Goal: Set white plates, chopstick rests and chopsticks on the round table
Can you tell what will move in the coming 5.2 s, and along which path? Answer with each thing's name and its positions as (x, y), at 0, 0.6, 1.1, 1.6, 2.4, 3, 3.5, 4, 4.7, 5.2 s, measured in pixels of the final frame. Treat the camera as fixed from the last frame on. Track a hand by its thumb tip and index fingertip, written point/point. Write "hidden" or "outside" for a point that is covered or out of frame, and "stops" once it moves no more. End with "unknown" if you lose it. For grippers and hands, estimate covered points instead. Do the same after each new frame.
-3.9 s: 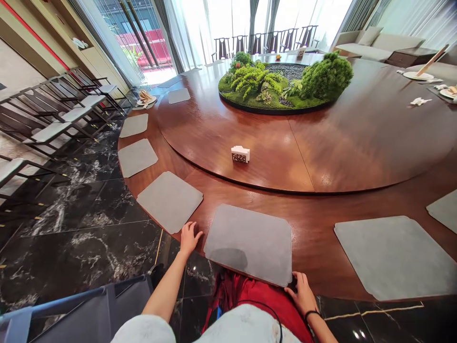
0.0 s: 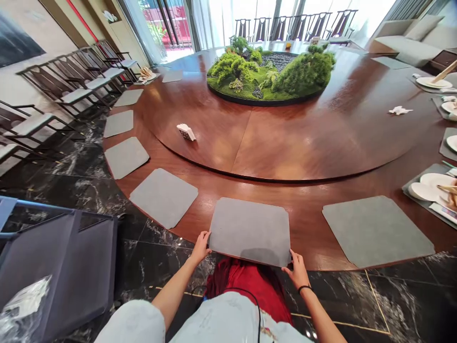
gray placemat: (376, 230) (376, 230) (376, 230) (370, 240) (357, 237) (354, 237) (350, 240) stops
gray placemat with plate, napkin and teal chopstick packet: (436, 193) (436, 193) (436, 193) (436, 193) (436, 193) (436, 193) (436, 193) (433, 209) (427, 208) (422, 208)
left hand: (208, 251)/(212, 232) (208, 252)/(209, 235) (316, 260)/(312, 253) (340, 266)/(322, 251) (337, 275)/(323, 254) (335, 276)/(321, 255) (416, 249)/(399, 240) unknown
right hand: (285, 266)/(288, 249) (284, 272)/(287, 254) outside/(401, 342) (427, 255)/(426, 247) (414, 264)/(402, 246) (415, 264)/(400, 246) outside outside outside outside

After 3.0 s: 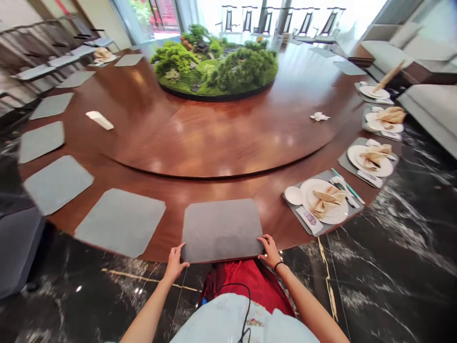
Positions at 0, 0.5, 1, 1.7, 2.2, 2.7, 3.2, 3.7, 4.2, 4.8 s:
gray placemat with plate, napkin and teal chopstick packet: (325, 202) (325, 202) (318, 209) (319, 206) (317, 205) (312, 208) (310, 210) stops
left hand: (186, 263)/(184, 244) (261, 242)/(257, 234) unknown
right hand: (261, 256)/(257, 239) (314, 255)/(312, 245) (376, 217)/(371, 211) (355, 187)/(345, 192) (354, 189)/(343, 193) (346, 189)/(336, 193) (340, 193)/(336, 196) (339, 196)/(339, 197) stops

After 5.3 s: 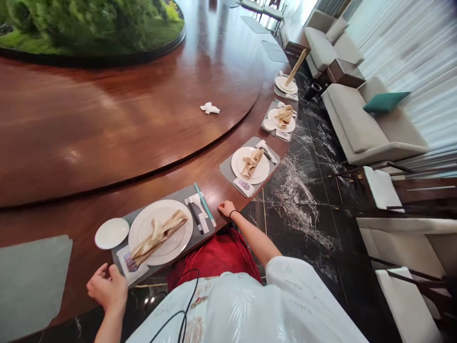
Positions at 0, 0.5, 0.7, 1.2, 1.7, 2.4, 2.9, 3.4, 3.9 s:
gray placemat with plate, napkin and black chopsticks: (250, 166) (250, 166) (250, 166) (258, 168) (257, 164) (257, 167) (259, 167) (264, 162) (274, 155)
right hand: (220, 209)/(219, 209) (285, 185)/(281, 184) (289, 164)/(286, 163) (277, 153)/(276, 154) (274, 154)/(274, 155) (272, 156)/(272, 157) (272, 157)/(272, 158) (272, 157)/(273, 158) (315, 131)/(312, 132)

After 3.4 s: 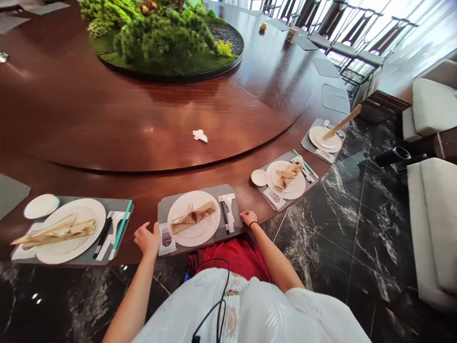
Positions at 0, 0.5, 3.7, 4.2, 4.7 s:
left hand: (158, 222)/(151, 222) (273, 206)/(272, 206) unknown
right hand: (241, 215)/(241, 217) (328, 215)/(323, 214) unknown

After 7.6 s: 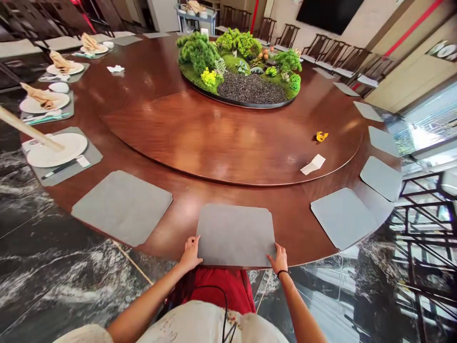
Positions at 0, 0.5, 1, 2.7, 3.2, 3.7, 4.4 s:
gray placemat: (236, 235) (230, 235) (229, 235) (225, 239) (243, 237) stops
left hand: (200, 260)/(199, 237) (188, 265)/(193, 244) (185, 265)/(191, 245) (184, 263)/(186, 246) (262, 250)/(261, 240) (318, 257)/(312, 251) (330, 251)/(313, 234)
right hand: (270, 254)/(275, 243) (267, 269)/(263, 248) (267, 267)/(263, 249) (259, 275)/(262, 252) (308, 296)/(312, 283) (364, 254)/(361, 246) (367, 222)/(370, 216)

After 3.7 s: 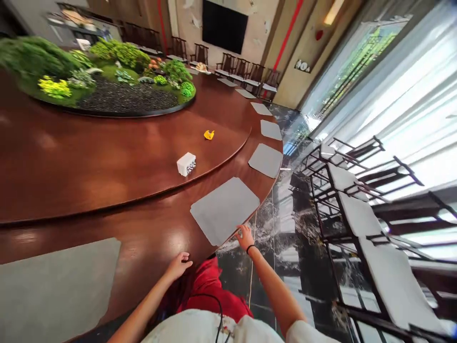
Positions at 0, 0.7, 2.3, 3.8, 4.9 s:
gray placemat: (225, 210) (230, 210) (202, 227) (189, 236) (189, 236)
left hand: (191, 263)/(190, 258) (213, 248)/(199, 235) (181, 279)/(175, 264) (228, 234)/(223, 222) (274, 179)/(262, 179)
right hand: (239, 236)/(237, 229) (254, 201)/(257, 194) (242, 224)/(234, 210) (277, 222)/(277, 213) (283, 155)/(281, 152)

